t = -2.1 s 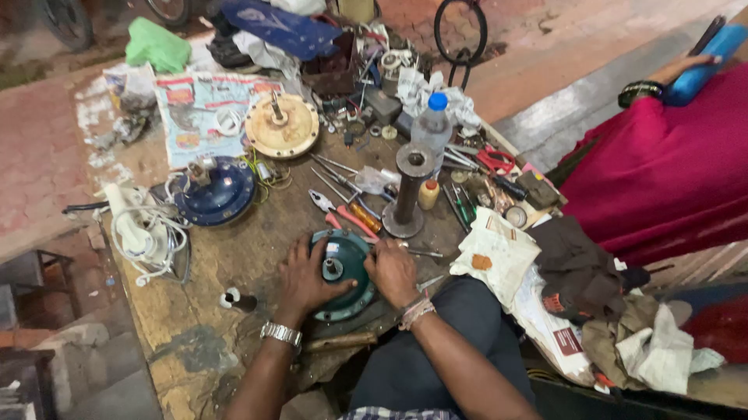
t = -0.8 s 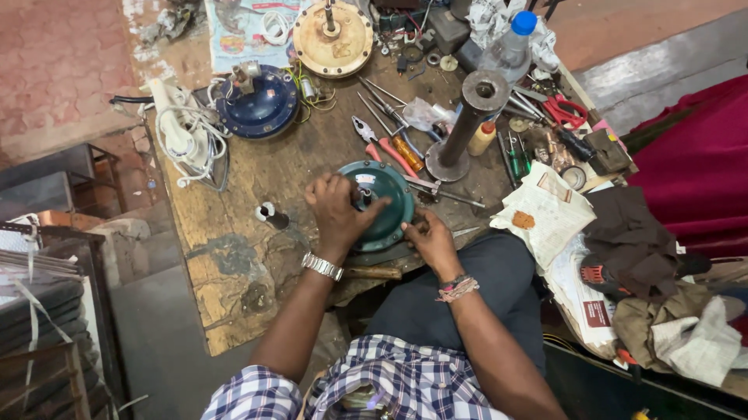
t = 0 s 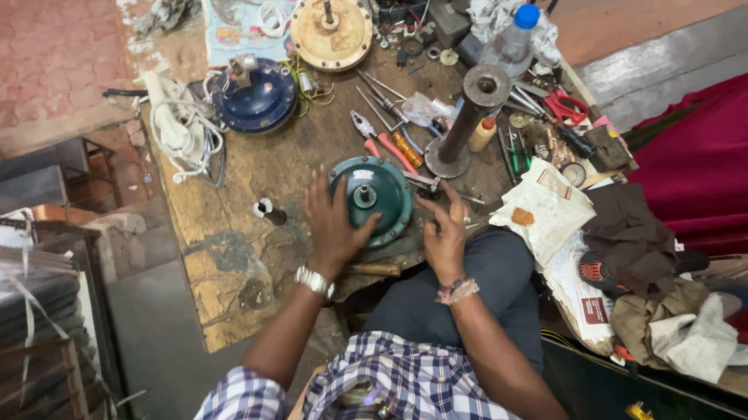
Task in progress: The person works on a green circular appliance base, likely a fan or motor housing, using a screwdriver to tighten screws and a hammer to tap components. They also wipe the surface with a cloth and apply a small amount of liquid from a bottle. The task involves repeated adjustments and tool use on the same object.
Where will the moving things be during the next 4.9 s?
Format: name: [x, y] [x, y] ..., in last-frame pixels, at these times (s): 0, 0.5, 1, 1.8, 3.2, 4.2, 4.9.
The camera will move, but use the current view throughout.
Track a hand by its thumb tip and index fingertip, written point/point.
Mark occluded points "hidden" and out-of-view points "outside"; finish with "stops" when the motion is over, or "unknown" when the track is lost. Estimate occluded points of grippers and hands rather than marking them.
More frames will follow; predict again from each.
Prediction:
green round fan motor housing: [368, 202] [385, 198] [385, 198] [385, 198] [372, 214] [372, 207] [371, 204]
left hand: [378, 218]/[342, 179] [360, 249]/[353, 182] [392, 261]/[373, 202] [420, 296]/[423, 286] [382, 211]/[355, 172] [382, 205]/[346, 162] [385, 196]/[355, 161]
right hand: [430, 222]/[422, 201] [389, 305]/[373, 253] [393, 290]/[376, 251] [529, 219]/[525, 207] [634, 370]/[638, 368] [417, 230]/[422, 221] [526, 257]/[553, 237]

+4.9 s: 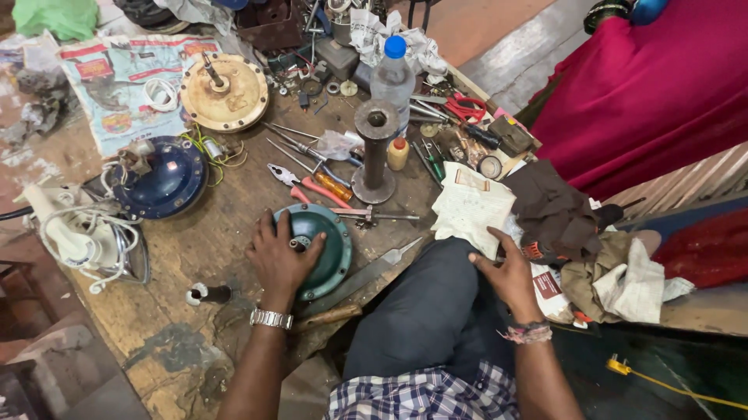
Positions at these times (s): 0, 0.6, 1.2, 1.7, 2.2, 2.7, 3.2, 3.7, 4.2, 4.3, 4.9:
cream printed paper sheet: [473, 208] [386, 258] [399, 276] [298, 324] [219, 347] [210, 339] [194, 348] stops
left hand: [322, 237]/[283, 209] [380, 273]/[360, 235] [396, 294]/[385, 270] [287, 317]/[286, 314] [217, 344]/[182, 344] [216, 339]/[158, 331] [279, 319]/[239, 294] [311, 241]/[278, 224] [310, 243]/[282, 227] stops
right hand: [472, 257]/[490, 231] [415, 307]/[417, 296] [399, 294]/[424, 259] [369, 333]/[364, 288] [367, 328]/[366, 291] [370, 329]/[375, 289] [376, 315]/[376, 284] [401, 224]/[409, 195] [411, 210]/[411, 202] [419, 197]/[421, 189] [391, 167]/[410, 151]

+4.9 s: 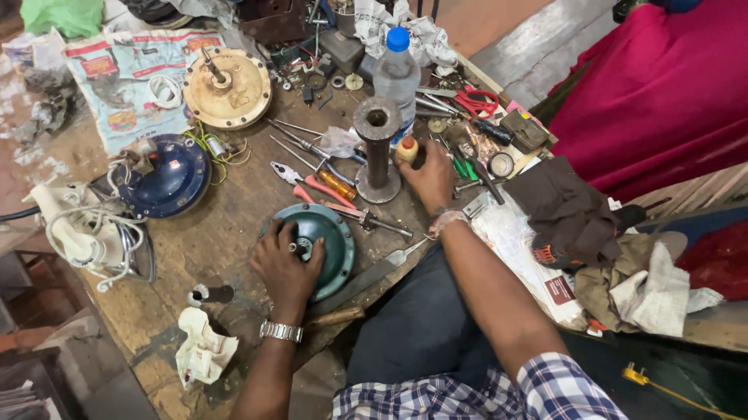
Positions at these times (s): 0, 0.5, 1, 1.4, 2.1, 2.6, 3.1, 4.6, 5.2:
small yellow bottle with red cap: [407, 150] [407, 207] stops
black-handled toothbrush: [482, 174] [482, 174] [482, 170] [526, 152] [447, 200] [438, 200] stops
right hand: [402, 165]/[422, 148] [431, 218]/[434, 190] [488, 187]/[491, 173] [531, 181]/[538, 166] [465, 225]/[459, 207] [458, 182]/[451, 175] [479, 172]/[486, 163] [496, 202]/[481, 170] [469, 199]/[453, 180]

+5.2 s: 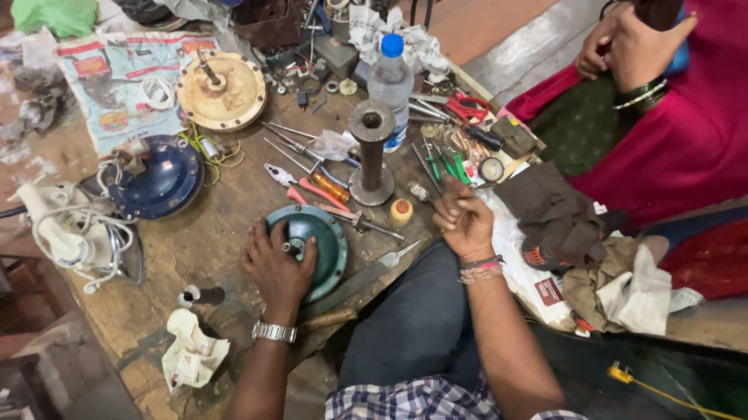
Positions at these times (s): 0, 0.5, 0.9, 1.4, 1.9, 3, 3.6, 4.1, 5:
left hand: [310, 239]/[281, 219] [310, 238]/[279, 219] [307, 238]/[277, 221] [314, 248]/[281, 215] [308, 244]/[262, 222] [314, 241]/[304, 213] stops
right hand: [459, 201]/[444, 182] [441, 203]/[429, 190] [478, 199]/[467, 173] [470, 195]/[461, 166] [472, 195]/[475, 171] [351, 235]/[346, 227] [352, 239]/[345, 226] [346, 243]/[337, 232] [340, 245]/[336, 234]

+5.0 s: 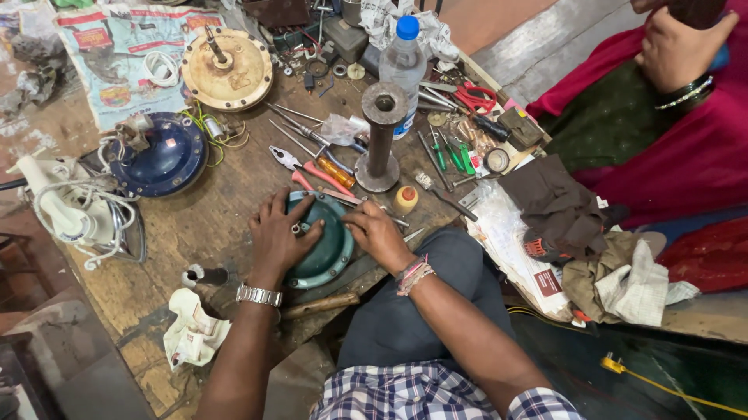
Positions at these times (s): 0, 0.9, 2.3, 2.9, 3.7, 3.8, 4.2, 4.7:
right hand: [347, 228]/[343, 216] [347, 227]/[347, 220] [343, 230]/[352, 220] [342, 228]/[352, 222] [344, 226]/[353, 217] [346, 225]/[352, 216] [346, 224]/[351, 216] [364, 224]/[366, 215]

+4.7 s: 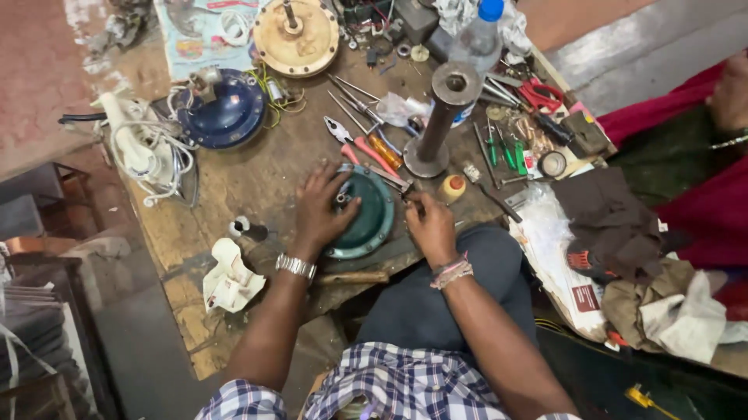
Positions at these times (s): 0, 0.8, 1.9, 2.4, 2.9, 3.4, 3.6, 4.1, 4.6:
amber-handled screwdriver: [379, 145] [379, 145] [379, 145] [379, 145] [379, 145] [383, 149] [409, 169] [466, 194] [464, 195]
left hand: [358, 202]/[350, 173] [360, 202]/[337, 198] [375, 219]/[340, 176] [374, 225]/[342, 181] [377, 228]/[342, 185] [378, 225]/[344, 183] [379, 223]/[345, 181] [378, 214]/[345, 172] [379, 212]/[343, 171]
right hand: [409, 205]/[412, 197] [391, 223]/[400, 199] [392, 222]/[400, 199] [390, 206]/[392, 193] [396, 164]/[394, 160] [390, 171]/[398, 150] [410, 182]/[423, 159] [462, 199]/[518, 162] [455, 199]/[497, 166]

